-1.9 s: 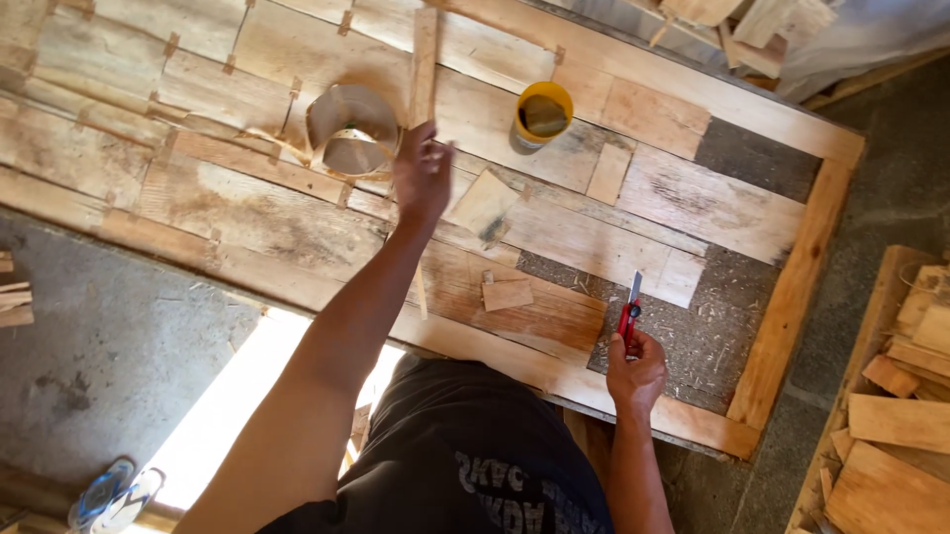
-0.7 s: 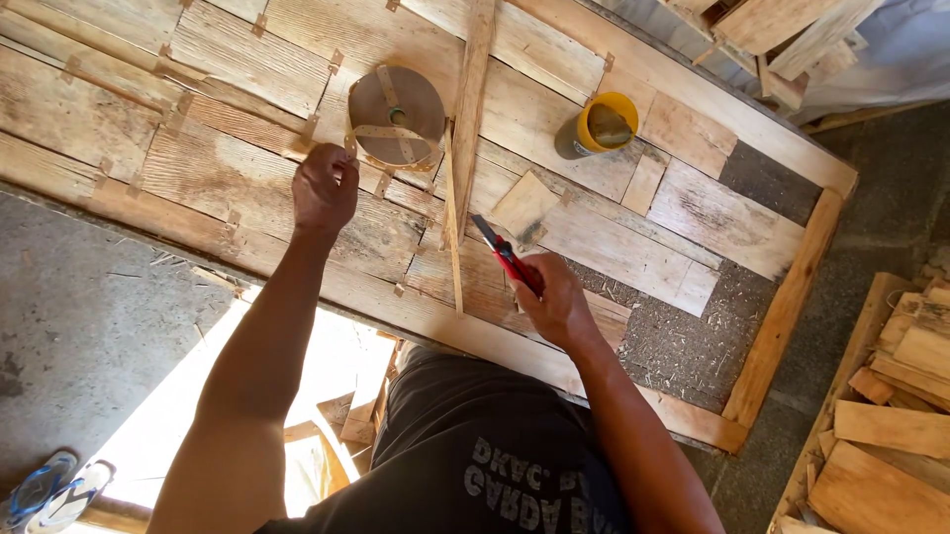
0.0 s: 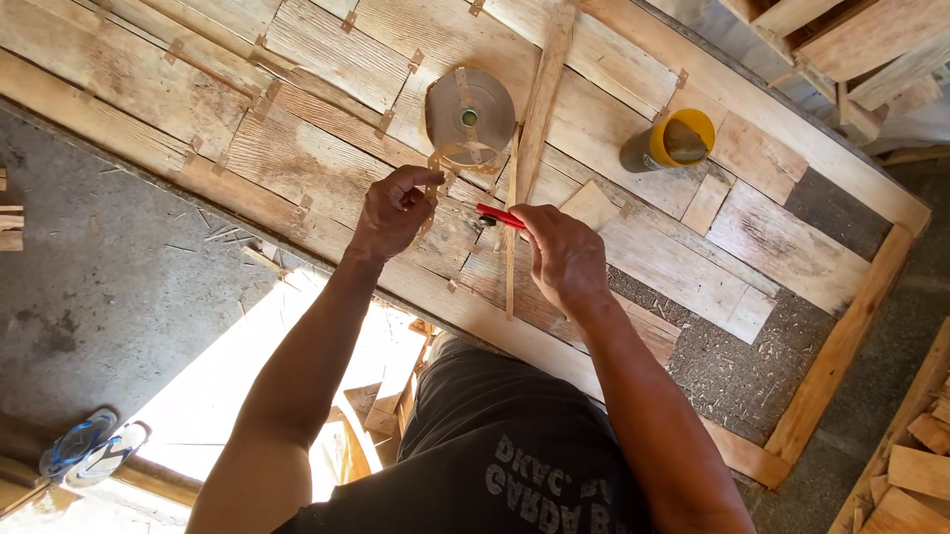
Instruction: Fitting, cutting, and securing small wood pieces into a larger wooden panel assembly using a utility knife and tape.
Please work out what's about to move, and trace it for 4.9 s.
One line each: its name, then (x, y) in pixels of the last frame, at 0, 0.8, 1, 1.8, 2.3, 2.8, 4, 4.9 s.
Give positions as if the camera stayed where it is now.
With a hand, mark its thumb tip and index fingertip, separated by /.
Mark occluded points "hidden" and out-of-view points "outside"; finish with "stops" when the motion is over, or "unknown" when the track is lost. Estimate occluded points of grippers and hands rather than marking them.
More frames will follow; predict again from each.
red utility knife: (502, 218) (518, 238) (576, 285) (635, 323) stops
strip of brown paper tape: (439, 190) (441, 200) (466, 213) (552, 259) (577, 280) (606, 275) (637, 196) (647, 212)
left hand: (434, 198)/(441, 176) (442, 209)/(450, 165) (396, 207)/(380, 144) (556, 255)/(554, 250) (588, 273)/(587, 272) (596, 246)/(587, 229) (640, 184)/(622, 159) (623, 133)/(650, 179)
right hand: (529, 229)/(513, 208) (531, 250)/(525, 232) (582, 288)/(581, 276) (556, 270)/(549, 267) (583, 283)/(579, 288) (597, 295)/(637, 269) (644, 231)/(640, 232) (656, 250)/(664, 239)

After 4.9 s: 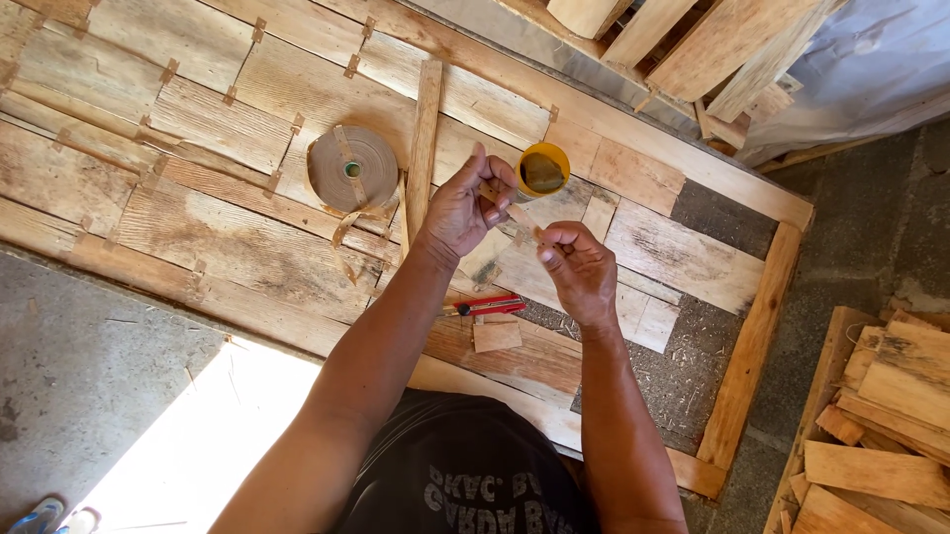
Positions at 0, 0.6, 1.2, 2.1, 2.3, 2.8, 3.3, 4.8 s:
red utility knife: (487, 306) (487, 306) (487, 306) (487, 306) (487, 306) (487, 306) (487, 306) (451, 305)
strip of brown paper tape: (518, 214) (541, 157) (535, 153) (555, 197) (558, 171) (537, 164) (536, 185) (343, 201)
left hand: (474, 145)/(507, 182) (490, 103)/(514, 105) (548, 173)/(491, 166) (539, 171)/(490, 162) (512, 150)/(485, 160) (529, 157)/(520, 138) (519, 165)/(498, 132) (349, 205)/(344, 204)
right hand: (541, 248)/(545, 236) (550, 185)/(561, 184) (543, 183)/(562, 184) (563, 211)/(581, 204) (570, 189)/(587, 181) (560, 192)/(571, 185) (547, 211)/(569, 173) (467, 317)/(463, 303)

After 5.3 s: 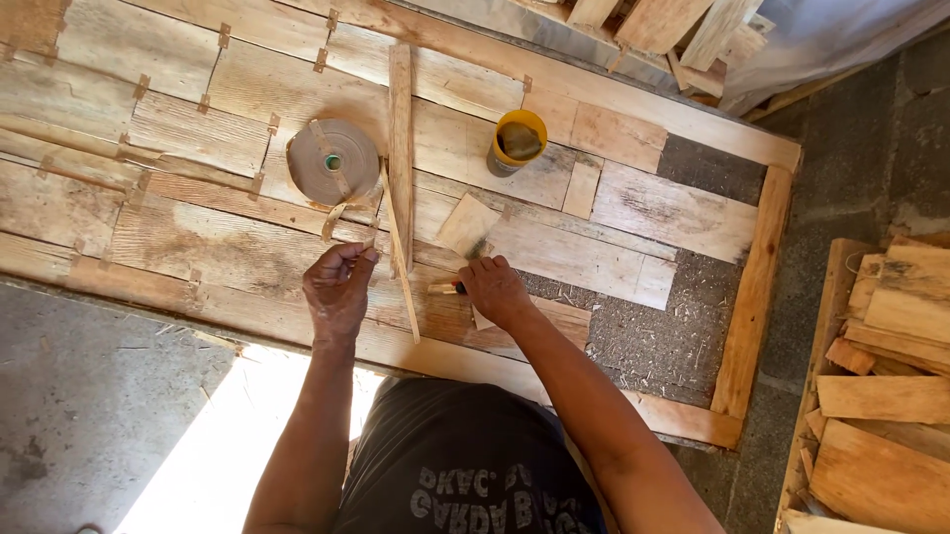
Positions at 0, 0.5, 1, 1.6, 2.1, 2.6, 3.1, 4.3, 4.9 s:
red utility knife: (457, 288) (576, 307) (646, 333) stops
strip of brown paper tape: (371, 240) (456, 271) (545, 297) (574, 236) (578, 226) (582, 198) (580, 170) stops
left hand: (372, 252)/(368, 247) (457, 266)/(458, 266) (563, 261)/(563, 266) (579, 234)/(578, 239) (576, 226)/(576, 229) (579, 204)/(577, 216) (573, 182)/(573, 193) stops
right hand: (472, 286)/(471, 278) (578, 318)/(585, 301) (619, 297)/(623, 281) (585, 226)/(585, 207) (589, 216)/(590, 198) (592, 189)/(598, 169) (589, 154)/(595, 136) (583, 155)/(585, 138) (575, 153)/(597, 136)

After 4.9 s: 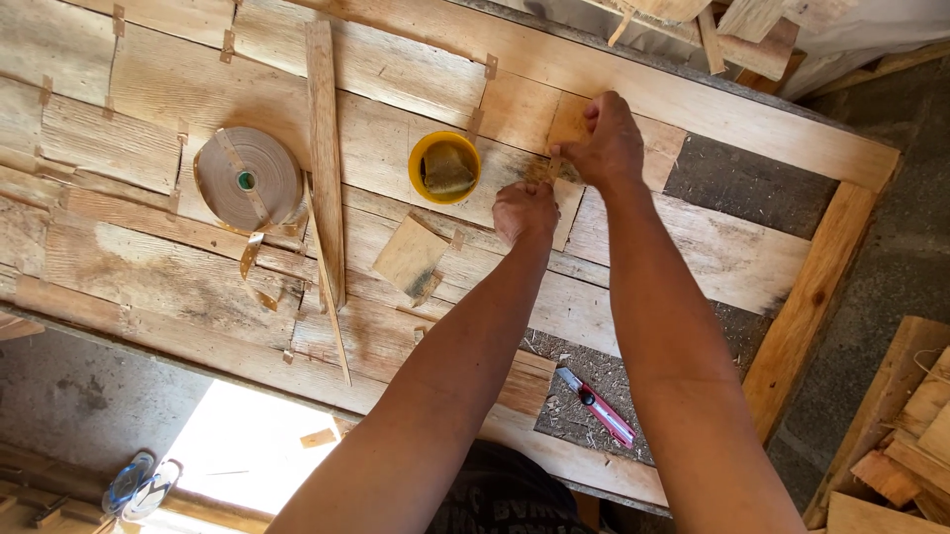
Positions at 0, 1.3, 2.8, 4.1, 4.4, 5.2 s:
red utility knife: (600, 409) (600, 409) (598, 199) (619, 335) (602, 389) (618, 386)
strip of brown paper tape: (549, 166) (550, 172) (551, 170) (546, 183) (548, 200) (598, 216)
left hand: (548, 182)/(547, 201) (532, 172)/(545, 190) (548, 181)/(549, 186) (545, 183)/(544, 181) (551, 188)/(552, 184) (601, 217)/(604, 211)
right hand: (552, 148)/(589, 121) (594, 235)/(612, 199) (614, 215)/(620, 195) (617, 336)/(614, 329) (618, 398)/(614, 382) (608, 211)/(619, 184)

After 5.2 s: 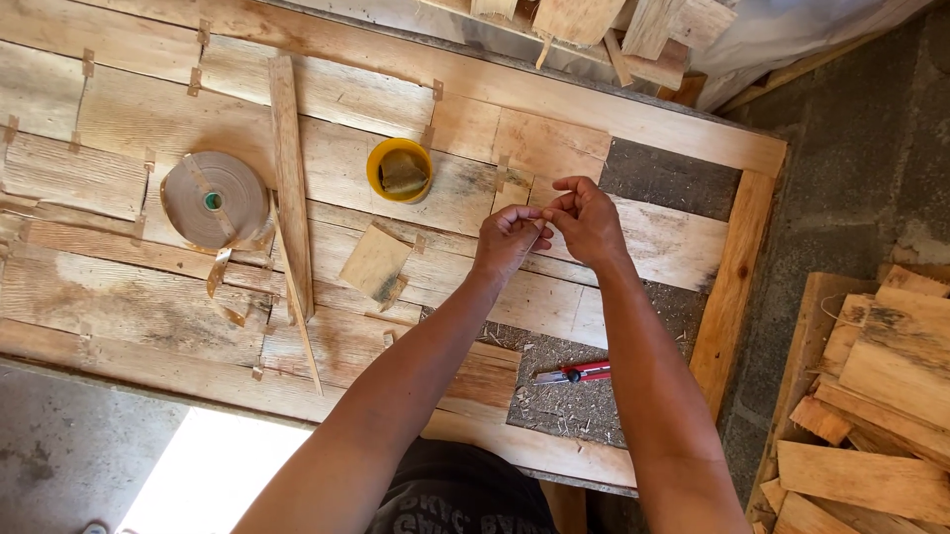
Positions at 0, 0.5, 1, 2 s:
strip of brown paper tape: (540, 218) (536, 193) stops
left hand: (543, 220)/(545, 215) (536, 192)/(535, 203) stops
right hand: (547, 212)/(554, 189) (538, 177)/(548, 154) (537, 175)/(544, 151) (531, 180)/(551, 148)

